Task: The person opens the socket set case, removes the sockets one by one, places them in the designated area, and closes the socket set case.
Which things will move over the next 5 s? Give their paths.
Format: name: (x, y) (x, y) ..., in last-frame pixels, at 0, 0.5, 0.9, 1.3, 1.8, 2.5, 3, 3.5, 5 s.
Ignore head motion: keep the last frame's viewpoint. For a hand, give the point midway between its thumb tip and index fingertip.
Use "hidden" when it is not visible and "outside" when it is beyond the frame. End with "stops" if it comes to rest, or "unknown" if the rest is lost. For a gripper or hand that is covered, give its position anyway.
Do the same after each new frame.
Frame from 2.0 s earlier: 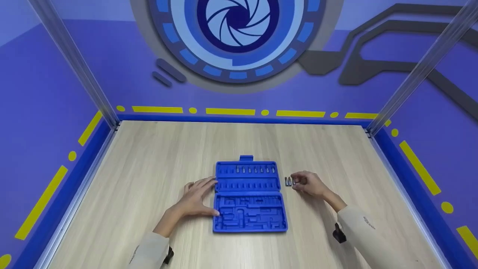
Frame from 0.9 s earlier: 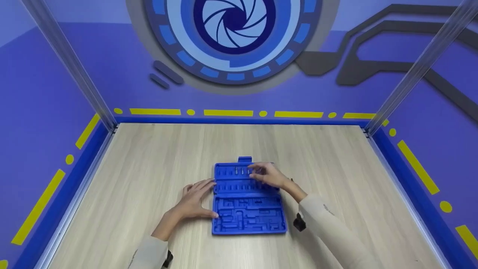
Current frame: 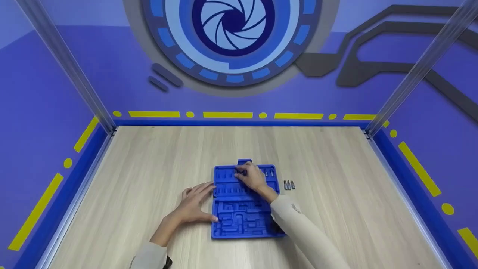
small metal bit socket: (237, 173) (236, 173) (236, 172) (237, 173) (237, 171) (256, 171) (277, 172) (286, 174) (299, 184)
right hand: (238, 174) (238, 175) (239, 174) (238, 176) (238, 176) (259, 174) (277, 174) (286, 177) (300, 187)

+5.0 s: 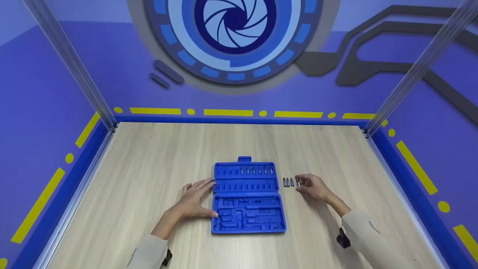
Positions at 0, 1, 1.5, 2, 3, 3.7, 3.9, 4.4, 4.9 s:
small metal bit socket: (242, 171) (242, 171) (242, 171) (242, 171) (242, 170) (243, 170) (243, 170) (245, 172) (262, 169)
right hand: (298, 184) (299, 182) (283, 175) (257, 173) (245, 173) (245, 174) (245, 175) (247, 178) (264, 171)

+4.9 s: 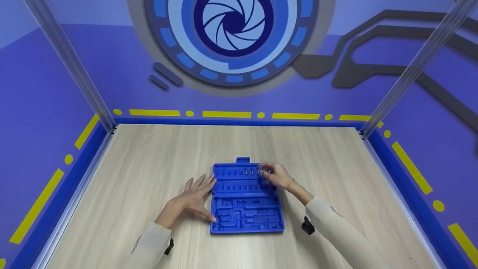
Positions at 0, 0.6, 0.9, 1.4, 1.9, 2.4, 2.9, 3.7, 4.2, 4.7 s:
small metal bit socket: (260, 170) (282, 170) (289, 171) (297, 173) (301, 180) stops
right hand: (263, 172) (284, 171) (289, 173) (297, 176) (301, 182) (299, 185) (299, 184) (269, 171) (250, 171) (249, 173)

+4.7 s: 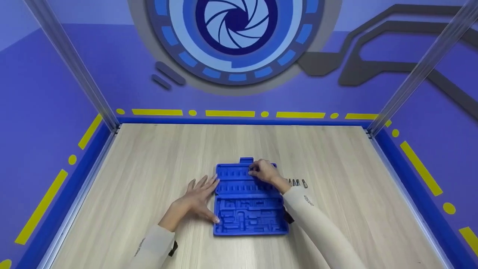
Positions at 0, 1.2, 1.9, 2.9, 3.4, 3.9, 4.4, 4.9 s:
small metal bit socket: (250, 170) (253, 170) (270, 169) (297, 174) (309, 179) (310, 183) (308, 184) (306, 184)
right hand: (252, 173) (255, 175) (271, 173) (297, 178) (309, 182) (309, 185) stops

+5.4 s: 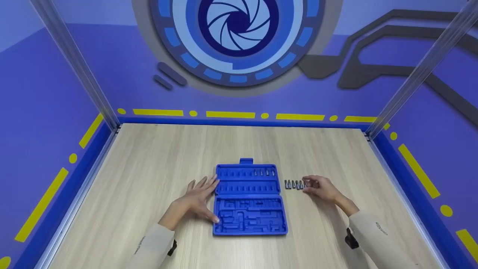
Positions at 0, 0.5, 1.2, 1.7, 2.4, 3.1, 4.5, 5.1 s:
small metal bit socket: (255, 173) (255, 173) (255, 172) (255, 172) (255, 171) (257, 170) (281, 177) (294, 178)
right hand: (306, 185) (278, 173) (255, 173) (255, 173) (257, 174) (258, 176) (282, 180) (294, 181)

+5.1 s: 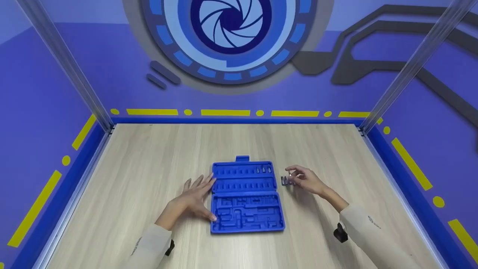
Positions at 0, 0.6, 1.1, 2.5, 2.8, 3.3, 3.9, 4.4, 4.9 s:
small metal bit socket: (290, 174) (299, 174) (309, 175) (303, 182) stops
right hand: (290, 177) (299, 177) (309, 177) (304, 177) (295, 172) (273, 169) (261, 171) stops

